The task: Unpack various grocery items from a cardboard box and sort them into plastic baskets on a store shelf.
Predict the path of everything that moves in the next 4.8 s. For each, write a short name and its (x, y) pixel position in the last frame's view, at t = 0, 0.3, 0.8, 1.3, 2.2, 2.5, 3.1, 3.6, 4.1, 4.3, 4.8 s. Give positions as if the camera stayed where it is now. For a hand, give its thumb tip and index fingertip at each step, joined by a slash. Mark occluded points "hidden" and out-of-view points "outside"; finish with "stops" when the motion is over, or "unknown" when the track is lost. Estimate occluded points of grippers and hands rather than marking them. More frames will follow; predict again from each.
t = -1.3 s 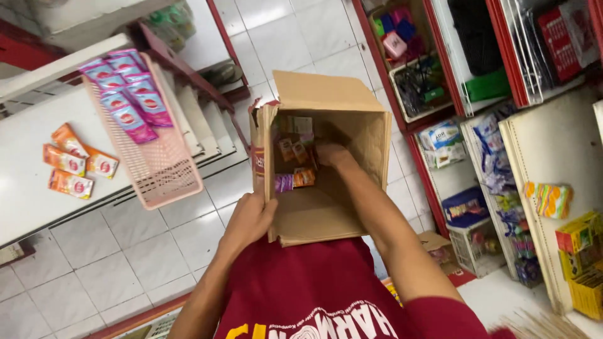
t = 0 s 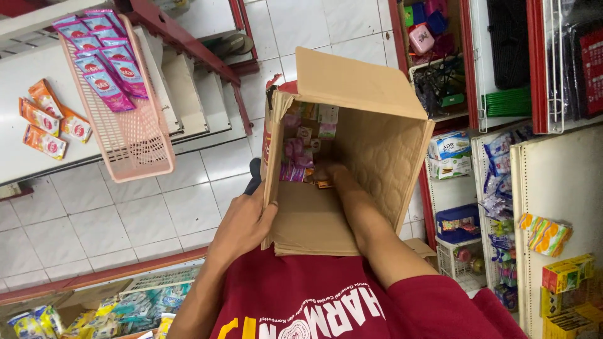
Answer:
bunch of orange sachets: (323, 182) (322, 178) (290, 145) (145, 150) (55, 101) stops
left hand: (266, 203)/(273, 191) (266, 201)/(267, 185) (255, 189)/(259, 185) (253, 177)/(258, 179) (252, 179)/(257, 182) (248, 184)/(255, 180) (246, 206)/(251, 201) (256, 205)/(263, 192) (255, 203)/(261, 189) (252, 193)/(257, 184) (248, 155)/(254, 151)
right hand: (309, 181)/(315, 177) (310, 185)/(319, 180) (292, 152)/(307, 151) (143, 151)/(147, 146) (144, 132)/(149, 130) (315, 132)/(314, 130) (299, 144)/(316, 141) (290, 138)/(300, 135) (289, 141)/(295, 132) (296, 128)/(303, 121) (306, 117)/(315, 114)

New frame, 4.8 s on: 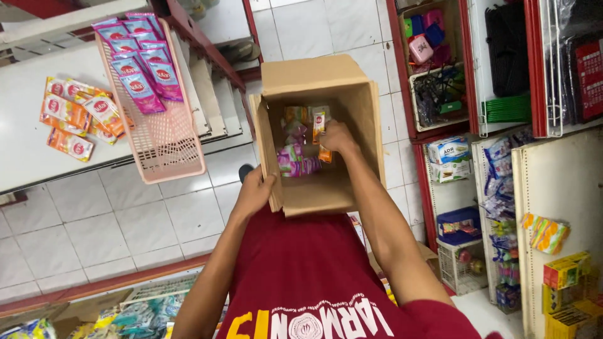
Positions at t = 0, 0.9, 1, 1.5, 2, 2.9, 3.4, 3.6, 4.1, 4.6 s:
orange and white sachet: (320, 123) (378, 204) (370, 202) (314, 148) (239, 153) (153, 157) (155, 100) (160, 100) (132, 100) hidden
orange and white sachet: (325, 153) (365, 223) (358, 224) (310, 177) (190, 210) (120, 178) (103, 171) (114, 165) (137, 159) (156, 115)
left hand: (270, 177)/(275, 172) (263, 149)/(262, 148) (264, 162)/(260, 166) (316, 183)/(317, 177) (194, 219)/(192, 205) (111, 186)/(103, 169) (103, 182)/(108, 162) (106, 169)/(118, 153) (126, 151)/(143, 152) (115, 162)/(117, 146)
right hand: (319, 136)/(327, 133) (371, 210)/(374, 221) (363, 209)/(365, 215) (310, 164)/(311, 166) (236, 169)/(239, 163) (176, 165)/(182, 159) (167, 91)/(176, 93) (171, 89)/(171, 82) (118, 141)/(111, 127) (158, 105)/(155, 102)

